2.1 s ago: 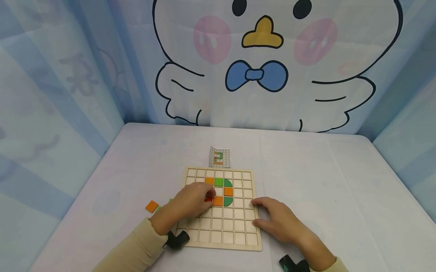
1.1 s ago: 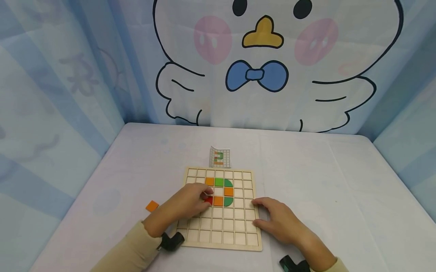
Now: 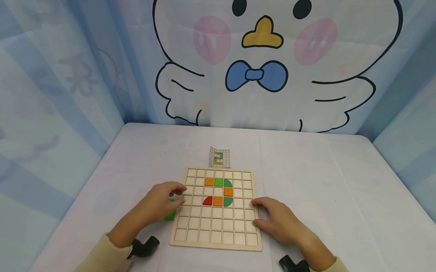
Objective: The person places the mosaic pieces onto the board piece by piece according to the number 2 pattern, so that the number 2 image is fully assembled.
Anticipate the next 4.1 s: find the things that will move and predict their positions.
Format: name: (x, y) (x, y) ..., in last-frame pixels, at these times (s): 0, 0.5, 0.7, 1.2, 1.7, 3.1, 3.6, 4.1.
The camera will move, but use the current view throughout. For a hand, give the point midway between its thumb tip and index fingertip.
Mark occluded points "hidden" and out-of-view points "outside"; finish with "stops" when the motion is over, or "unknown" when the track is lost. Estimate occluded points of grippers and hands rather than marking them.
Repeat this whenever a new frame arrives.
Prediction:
left hand: (188, 194) (176, 196) (173, 196) (171, 198) (173, 200) (174, 200) (173, 198) (177, 197)

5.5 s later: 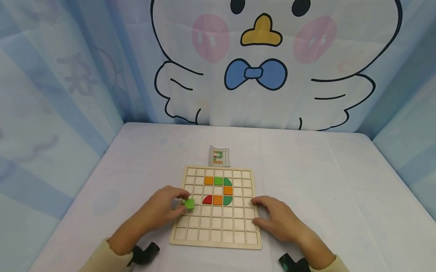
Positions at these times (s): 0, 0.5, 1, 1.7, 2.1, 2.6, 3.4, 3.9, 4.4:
light green square tile: (189, 204) (193, 206) (198, 211) (202, 211) (204, 211) (205, 210) (206, 209) (207, 210) hidden
left hand: (190, 201) (194, 204) (199, 208) (204, 208) (205, 207) stops

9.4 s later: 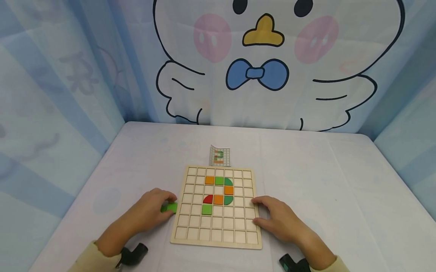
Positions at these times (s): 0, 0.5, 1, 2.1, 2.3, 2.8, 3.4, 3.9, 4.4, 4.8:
light green square tile: (172, 207) (179, 208) (191, 211) (201, 218) (204, 221) stops
left hand: (178, 206) (184, 207) (195, 209) (207, 217) (208, 219) (209, 220) (207, 216) (206, 216) (208, 218) (209, 220)

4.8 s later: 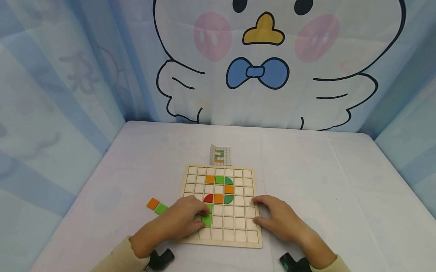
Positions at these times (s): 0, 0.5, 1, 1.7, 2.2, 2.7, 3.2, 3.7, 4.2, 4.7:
left hand: (209, 219) (209, 217) (196, 207) (179, 203) (169, 202) (161, 202) (159, 202) (157, 202) (157, 201) (162, 201)

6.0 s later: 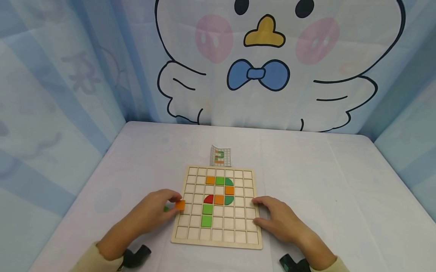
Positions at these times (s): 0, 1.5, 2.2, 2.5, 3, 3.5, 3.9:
orange square tile: (180, 205) (206, 209) (211, 214) (214, 216) (215, 217) (216, 220) (217, 221)
left hand: (184, 204) (208, 209) (214, 213) (216, 215) (217, 216) (219, 219) (220, 221)

